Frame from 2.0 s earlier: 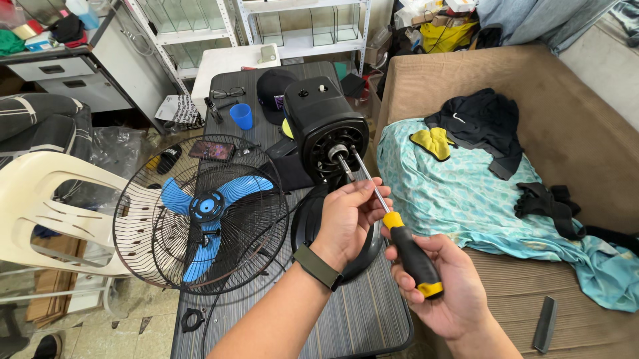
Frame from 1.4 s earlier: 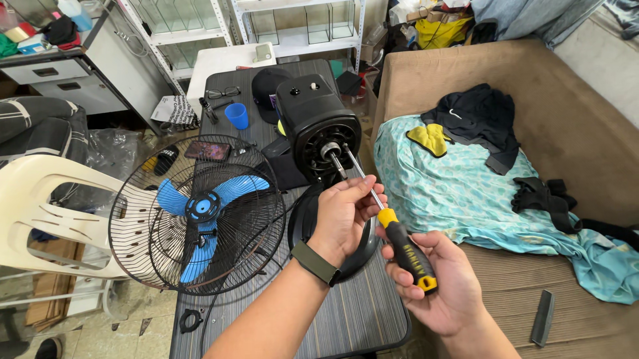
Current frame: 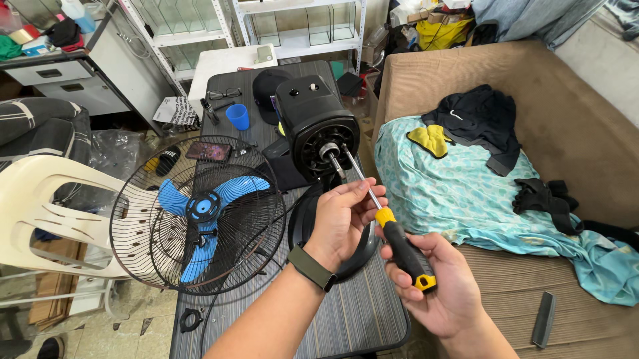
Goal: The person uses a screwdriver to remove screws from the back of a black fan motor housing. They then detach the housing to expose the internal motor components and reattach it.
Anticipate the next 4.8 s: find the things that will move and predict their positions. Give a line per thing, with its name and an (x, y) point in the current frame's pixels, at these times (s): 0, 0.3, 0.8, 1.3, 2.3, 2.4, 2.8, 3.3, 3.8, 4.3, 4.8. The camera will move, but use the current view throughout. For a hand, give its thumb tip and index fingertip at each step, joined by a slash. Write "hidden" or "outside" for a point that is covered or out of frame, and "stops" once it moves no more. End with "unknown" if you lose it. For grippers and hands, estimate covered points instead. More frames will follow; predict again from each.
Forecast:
yellow and black screwdriver: (385, 217) (385, 219) (384, 218) (384, 220) (385, 218) (384, 219) (385, 217) (383, 223) (382, 224) (381, 226) (379, 253)
small metal screw: (344, 147) (344, 147) (344, 147) (344, 147) (344, 147) (344, 147) (344, 147) (344, 147) (344, 148) (345, 149) (354, 169)
left hand: (363, 182)/(374, 182) (372, 182)/(373, 188) (361, 182)/(374, 182) (364, 185)/(371, 185) (370, 181)/(371, 186) (368, 181)/(369, 187) (362, 182)/(375, 181) (372, 197)/(382, 202) (371, 196)/(383, 199) (370, 197)/(384, 200) (375, 223)/(383, 232)
right hand: (417, 234)/(381, 232) (404, 241)/(389, 235) (413, 235)/(384, 237) (416, 239)/(385, 238) (408, 238)/(392, 238) (409, 239)/(388, 235) (415, 235)/(388, 233) (405, 187)/(399, 199) (355, 141)/(353, 152) (349, 144)/(352, 152) (363, 162)/(360, 165)

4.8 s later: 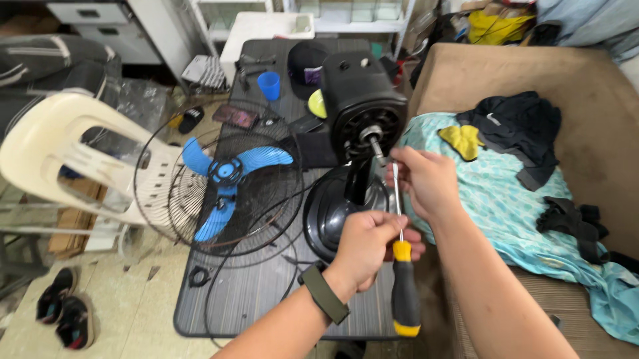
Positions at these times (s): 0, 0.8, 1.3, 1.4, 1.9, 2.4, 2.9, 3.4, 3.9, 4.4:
yellow and black screwdriver: (401, 250) (225, 315) (200, 312) (201, 310) (264, 279) (283, 231) (295, 167) (315, 135) (320, 134) (299, 129)
black fan motor housing on stand: (361, 108) (361, 108) (361, 108) (361, 108) (361, 108) (361, 108) (376, 114) (373, 115) (386, 121) (368, 131)
small metal screw: (392, 160) (263, 247) (217, 278) (216, 276) (223, 283) (223, 283) hidden hidden hidden hidden
left hand: (403, 218)/(408, 230) (224, 299)/(232, 301) (202, 299)/(206, 301) (203, 297)/(207, 300) (259, 261)/(264, 265) (279, 212)/(287, 214) (314, 160)/(306, 158) (336, 119)/(326, 127) (340, 119)/(332, 130) (342, 142)/(311, 109)
right hand: (400, 153)/(395, 156) (248, 269)/(254, 269) (218, 282)/(226, 278) (215, 281)/(224, 277) (262, 299)/(268, 286) (381, 217)/(388, 200) (356, 175)/(353, 156) (360, 174)/(356, 155) (361, 174)/(373, 160) (366, 180)/(364, 167)

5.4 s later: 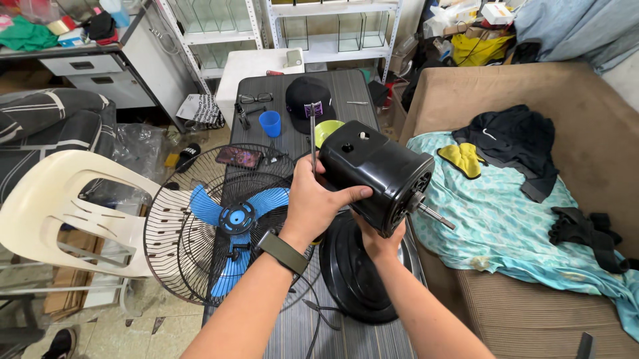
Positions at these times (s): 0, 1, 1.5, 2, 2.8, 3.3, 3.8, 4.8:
yellow and black screwdriver: (313, 174) (320, 189) (321, 196) (317, 196) (358, 204) (383, 263) (447, 325) (446, 317)
black fan motor housing on stand: (377, 177) (384, 189) (384, 185) (392, 187) (406, 175) (403, 164) stops
left hand: (366, 191)/(320, 167) (369, 245)/(334, 171) (374, 244)/(330, 181) (353, 208)/(332, 194) (395, 214)/(361, 210) (380, 232)/(390, 249) (428, 232)/(434, 224) (419, 221)/(430, 217)
right hand: (355, 211)/(376, 196) (358, 202)/(349, 169) (362, 207)/(354, 182) (351, 210)/(355, 188) (362, 209)/(362, 189) (404, 236)/(404, 229) outside/(453, 328) outside/(464, 326)

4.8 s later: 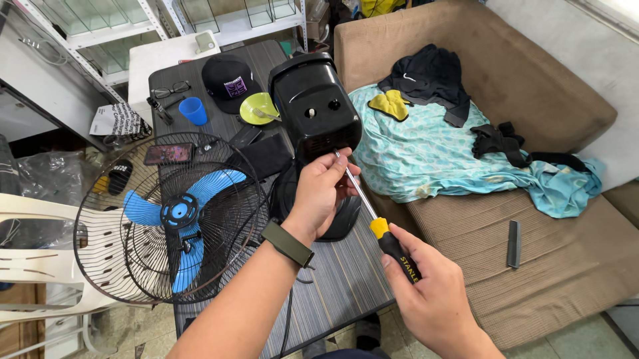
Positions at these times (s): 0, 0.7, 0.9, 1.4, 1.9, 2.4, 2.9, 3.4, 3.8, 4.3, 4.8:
left hand: (342, 156)/(353, 151) (371, 191)/(374, 193) (368, 190)/(373, 193) (354, 185)/(368, 182) (358, 186)/(362, 194) (366, 192)/(367, 201) (366, 191)/(365, 204) (367, 191)/(370, 201) (357, 188)/(368, 194) (360, 188)/(364, 197) (363, 186)/(359, 197)
right hand: (387, 260)/(392, 227) (401, 242)/(379, 243) (387, 252)/(388, 223) (403, 240)/(370, 239) (397, 241)/(364, 245) (385, 250)/(371, 244) (398, 241)/(371, 247) (400, 245)/(369, 251) (406, 242)/(370, 250) (399, 247)/(376, 250) (398, 247)/(369, 252)

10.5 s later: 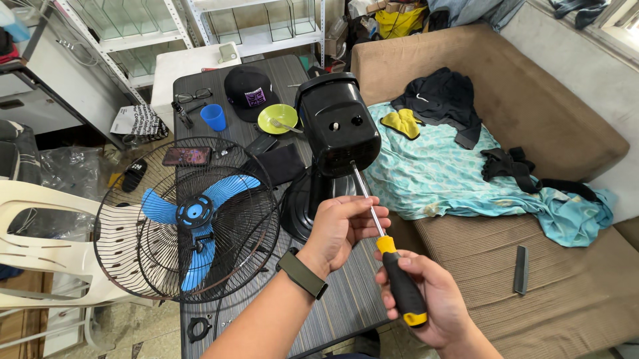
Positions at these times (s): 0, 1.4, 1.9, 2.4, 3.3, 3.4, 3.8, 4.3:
yellow and black screwdriver: (385, 244) (388, 244) (388, 245) (388, 245) (396, 262) (399, 266) (358, 276) (283, 314)
small metal screw: (353, 165) (353, 165) (353, 165) (353, 165) (353, 170) (350, 170) (282, 232) (217, 336)
left hand: (369, 199)/(376, 203) (372, 194)/(375, 199) (368, 193)/(375, 197) (367, 194)/(375, 197) (343, 177)/(362, 178) (343, 178)/(361, 181) (281, 233)/(289, 230) (223, 337)/(221, 343)
right hand: (406, 258)/(380, 257) (400, 257)/(380, 257) (408, 255)/(382, 256) (410, 253)/(377, 260) (416, 269)/(389, 270) (417, 274)/(394, 275) (368, 279)/(360, 279) (286, 320)/(289, 309)

